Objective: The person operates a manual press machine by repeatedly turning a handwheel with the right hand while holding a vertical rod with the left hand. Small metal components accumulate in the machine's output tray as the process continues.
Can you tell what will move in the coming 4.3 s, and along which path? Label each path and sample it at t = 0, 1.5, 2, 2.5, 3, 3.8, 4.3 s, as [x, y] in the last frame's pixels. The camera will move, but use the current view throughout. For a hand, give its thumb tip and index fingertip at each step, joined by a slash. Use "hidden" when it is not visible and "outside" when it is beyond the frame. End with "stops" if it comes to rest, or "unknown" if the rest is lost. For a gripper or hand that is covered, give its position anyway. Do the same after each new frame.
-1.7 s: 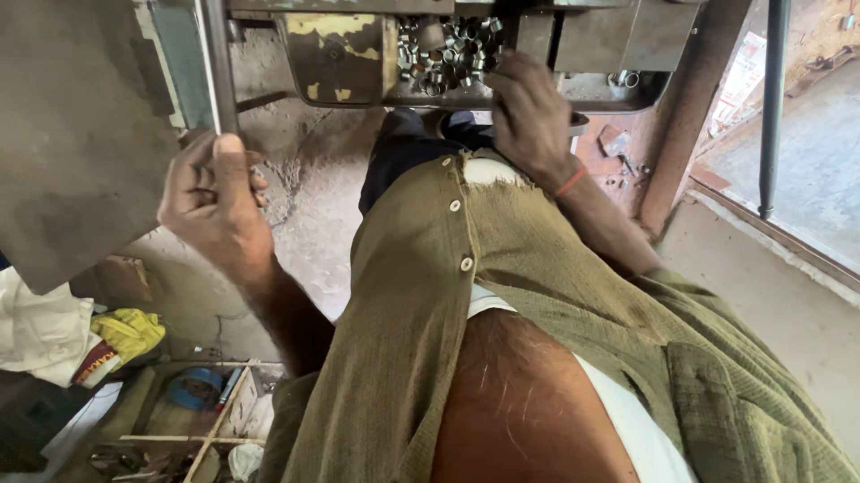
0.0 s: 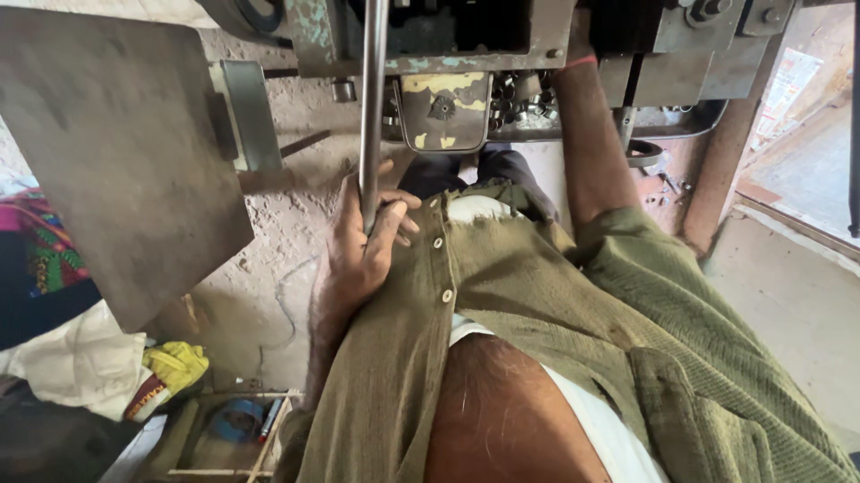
long shiny steel lever: [372, 107] [289, 113] [243, 122] [209, 73] [199, 23] [147, 28] [147, 25]
dark metal handwheel: [628, 153] [584, 160] [597, 152] [604, 135] [618, 133] [599, 113] [595, 110]
left hand: [397, 205]/[385, 162] [320, 218]/[289, 201] [208, 299]/[120, 281] [137, 273]/[136, 247] [125, 272]/[115, 247] [53, 258]/[68, 238] [48, 248]/[70, 233]

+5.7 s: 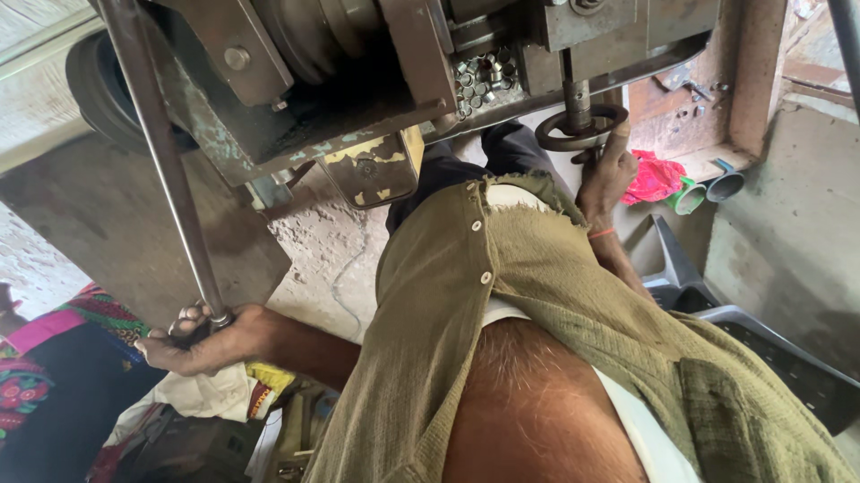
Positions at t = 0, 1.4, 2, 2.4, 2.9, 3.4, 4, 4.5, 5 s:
long shiny steel lever: [164, 150] [168, 165] [189, 166] [197, 167] [170, 161] [165, 160] [169, 158] [165, 157] [177, 167]
left hand: [143, 348]/[157, 331] [140, 356]/[159, 341] [175, 351]/[188, 327] [196, 342]/[189, 330] [142, 355]/[155, 339] [143, 356]/[157, 339] [147, 353]/[158, 332] [143, 350]/[161, 335] [169, 358]/[174, 335]
right hand: [628, 127]/[584, 143] [580, 159]/[571, 163] [568, 142]/[567, 131] [558, 145]/[551, 139] [554, 156]/[560, 133] [572, 147]/[562, 158] [659, 111]/[615, 145] [585, 139]/[577, 137] [575, 129]/[575, 119]

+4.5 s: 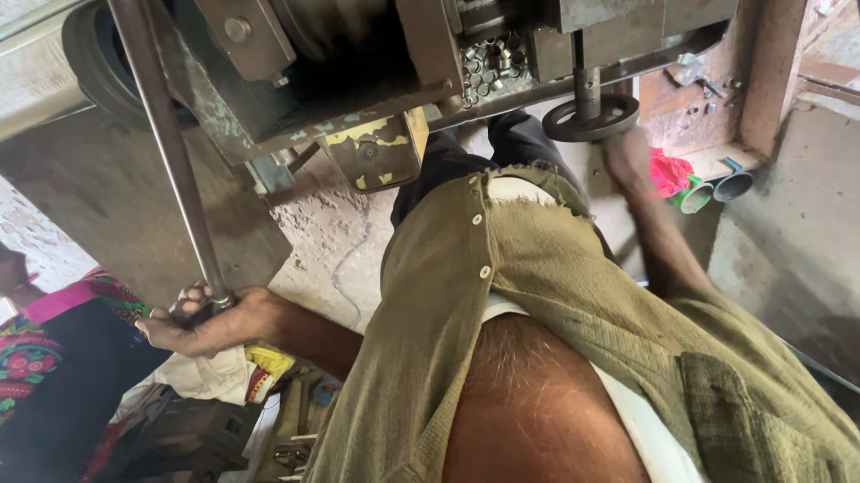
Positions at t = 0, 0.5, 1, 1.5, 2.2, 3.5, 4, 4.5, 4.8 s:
left hand: [144, 329]/[162, 314] [169, 338]/[175, 315] [136, 330]/[153, 309] [142, 329]/[148, 306] [153, 337]/[146, 314] [142, 339]/[160, 316] [152, 340]/[143, 316] [151, 340]/[155, 310] [150, 339]/[156, 311]
right hand: [596, 130]/[588, 128] [586, 120]/[586, 110] [590, 125]/[586, 118] [660, 104]/[619, 105] [569, 131]/[564, 141] [558, 150]/[553, 145] [569, 139]/[565, 145] [661, 103]/[612, 114] [663, 99]/[619, 119]

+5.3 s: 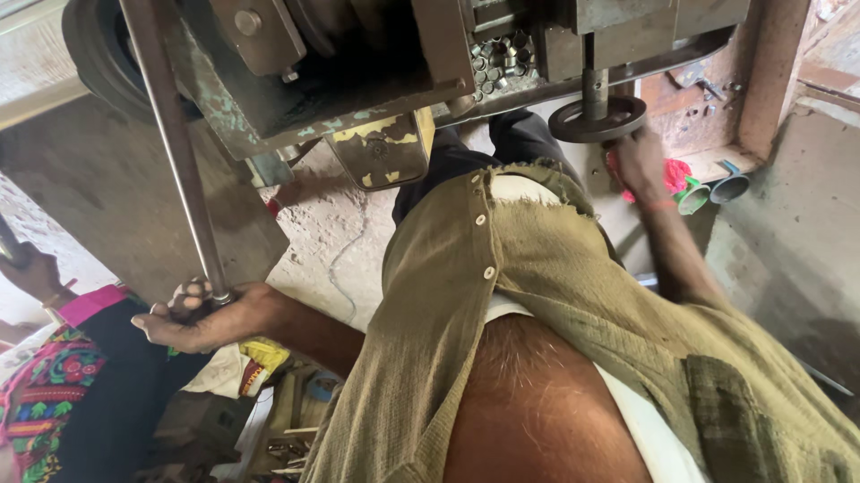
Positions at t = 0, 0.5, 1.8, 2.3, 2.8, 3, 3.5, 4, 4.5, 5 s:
long shiny steel lever: [175, 134] [192, 137] [194, 141] [185, 136] [187, 138] [188, 139] [188, 139] [184, 144] stops
left hand: [146, 329]/[154, 304] [165, 333]/[182, 307] [187, 320]/[195, 306] [153, 334]/[168, 310] [152, 332]/[172, 308] [161, 331]/[160, 306] [155, 331]/[172, 306] [188, 318]/[148, 321] [163, 324]/[155, 312] [163, 328]/[153, 312]
right hand: [609, 132]/[600, 133] [590, 130]/[587, 119] [565, 137]/[564, 135] [617, 142]/[606, 137] [654, 125]/[616, 133] [670, 120]/[624, 121] [640, 133]/[611, 140] [605, 155]/[593, 156] [569, 146]/[574, 139] [568, 145]/[568, 148]

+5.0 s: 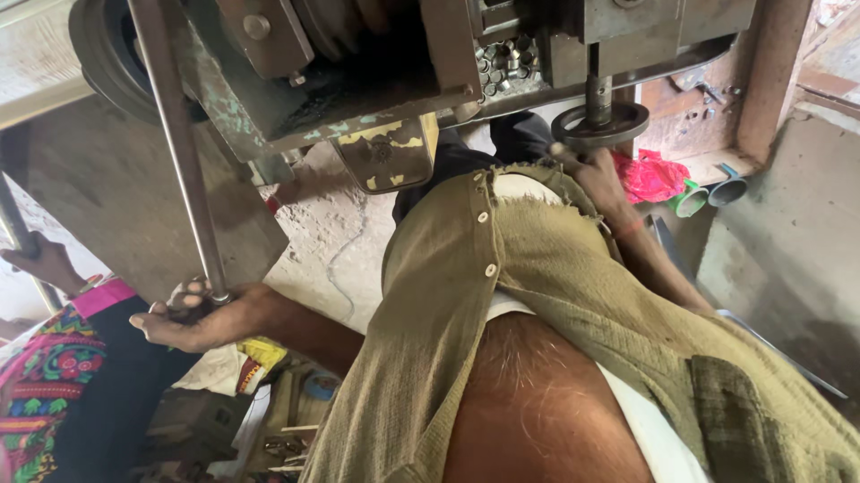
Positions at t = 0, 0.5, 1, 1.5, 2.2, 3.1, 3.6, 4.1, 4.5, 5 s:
long shiny steel lever: [179, 136] [180, 138] [182, 133] [198, 140] [177, 137] stops
left hand: [159, 326]/[150, 309] [152, 332]/[149, 303] [182, 300]/[158, 305] [162, 330]/[170, 303] [154, 327]/[143, 307] [150, 331]/[160, 304] [152, 331]/[173, 306] [141, 330]/[165, 305] stops
right hand: [568, 146]/[568, 148] [673, 106]/[622, 124] [565, 136]/[573, 133] [588, 137]/[584, 128] [565, 140]/[566, 142] [569, 137]/[562, 141] [572, 151]/[567, 139] [604, 142]/[594, 134] [610, 128]/[594, 147] [680, 107]/[628, 115]

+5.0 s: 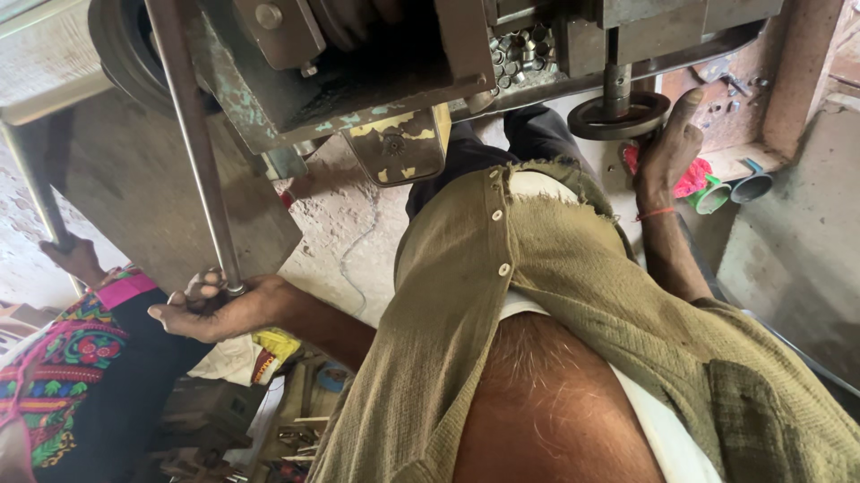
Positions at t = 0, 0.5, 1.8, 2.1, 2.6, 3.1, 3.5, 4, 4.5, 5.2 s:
long shiny steel lever: [193, 129] [195, 128] [197, 130] [197, 129] [195, 131] [203, 132] [195, 133] [199, 148] [227, 155] [227, 158]
dark metal handwheel: [618, 115] [617, 118] [620, 116] [622, 114] [619, 114] [616, 113] [618, 113] [620, 107] [637, 115] [635, 112]
left hand: [157, 320]/[181, 297] [156, 316]/[178, 296] [156, 317]/[184, 297] [157, 318]/[184, 295] [179, 315]/[170, 296] [172, 319]/[189, 296] [156, 319]/[175, 295] [190, 312]/[149, 308] [194, 323]/[173, 283] [205, 301]/[190, 289]
right hand: [701, 99]/[645, 107] [622, 135]/[617, 132] [670, 110]/[629, 119] [704, 93]/[643, 104] [589, 127]/[586, 132] [607, 128]/[598, 123] [609, 142]/[602, 136] [671, 102]/[633, 117] [710, 104]/[662, 113] [612, 152]/[609, 135]

